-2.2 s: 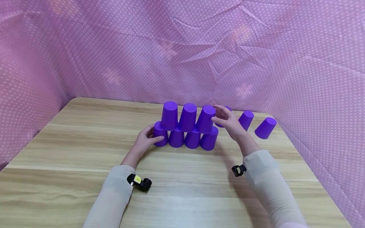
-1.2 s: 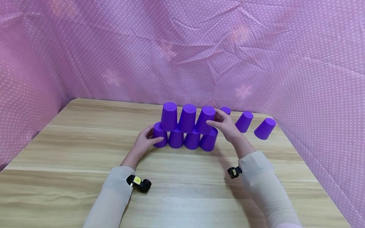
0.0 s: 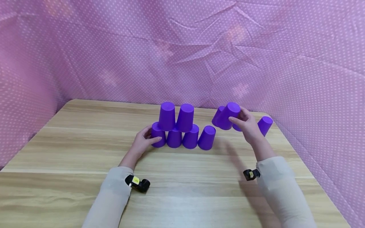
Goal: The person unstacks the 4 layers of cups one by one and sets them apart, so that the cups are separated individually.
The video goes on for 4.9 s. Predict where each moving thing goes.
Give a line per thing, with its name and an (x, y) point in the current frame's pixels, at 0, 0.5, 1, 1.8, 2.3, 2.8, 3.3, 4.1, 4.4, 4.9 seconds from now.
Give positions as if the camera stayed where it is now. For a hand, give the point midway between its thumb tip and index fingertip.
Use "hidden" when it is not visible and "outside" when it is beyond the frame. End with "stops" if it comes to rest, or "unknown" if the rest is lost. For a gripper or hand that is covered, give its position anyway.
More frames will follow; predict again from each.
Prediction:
purple plastic cup: (229, 116) (241, 121) (256, 129) (273, 135) (281, 137) (285, 139) stops
right hand: (228, 112) (242, 119) (257, 125) (274, 129) (280, 131) (284, 133) stops

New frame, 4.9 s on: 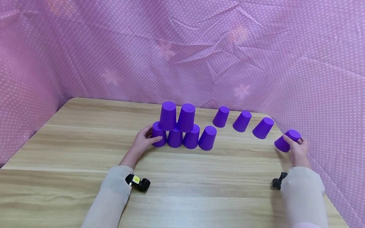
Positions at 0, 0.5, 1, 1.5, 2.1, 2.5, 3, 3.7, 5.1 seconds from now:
right hand: (287, 134) (294, 128) (293, 121) (281, 113) (263, 109) (249, 107) (230, 109) (209, 111) (185, 112)

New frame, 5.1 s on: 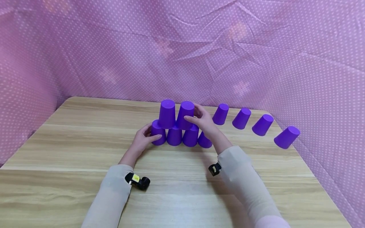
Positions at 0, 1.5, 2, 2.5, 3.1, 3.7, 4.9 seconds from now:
purple plastic cup: (185, 115) (205, 107) (229, 109) (250, 116) (272, 128) (281, 138) (275, 141)
right hand: (185, 110) (206, 103) (229, 105) (249, 112) (271, 124) (281, 135) (275, 137)

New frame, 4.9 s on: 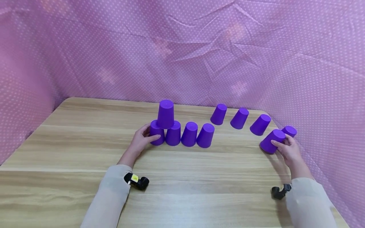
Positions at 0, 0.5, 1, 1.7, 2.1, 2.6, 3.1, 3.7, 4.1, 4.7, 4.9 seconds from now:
right hand: (272, 136) (271, 137) (272, 136) (273, 133) (276, 129) (276, 118) (268, 107) (242, 101) (228, 100) (213, 99) (208, 99)

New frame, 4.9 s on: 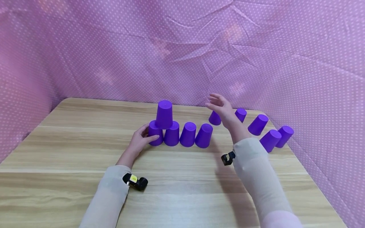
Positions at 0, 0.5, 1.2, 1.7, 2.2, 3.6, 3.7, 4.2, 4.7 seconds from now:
purple plastic cup: (164, 115) (164, 115) (164, 115) (164, 115) (164, 115) (192, 103) (196, 103) (213, 104) (227, 106)
right hand: (206, 100) (192, 103) (176, 106) (166, 109) (162, 109) (192, 98) (196, 98) (212, 98) (225, 101)

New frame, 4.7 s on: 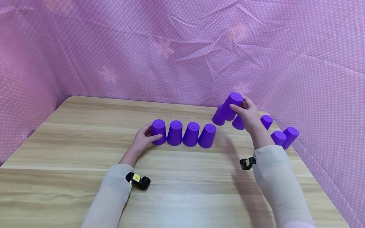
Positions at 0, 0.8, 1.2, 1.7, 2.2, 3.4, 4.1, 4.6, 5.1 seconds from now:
purple plastic cup: (231, 106) (242, 120) (243, 126) (242, 131) (244, 133) (248, 136) stops
right hand: (230, 101) (240, 115) (242, 121) (241, 125) (243, 127) (246, 129) (250, 123) (251, 115) (241, 110)

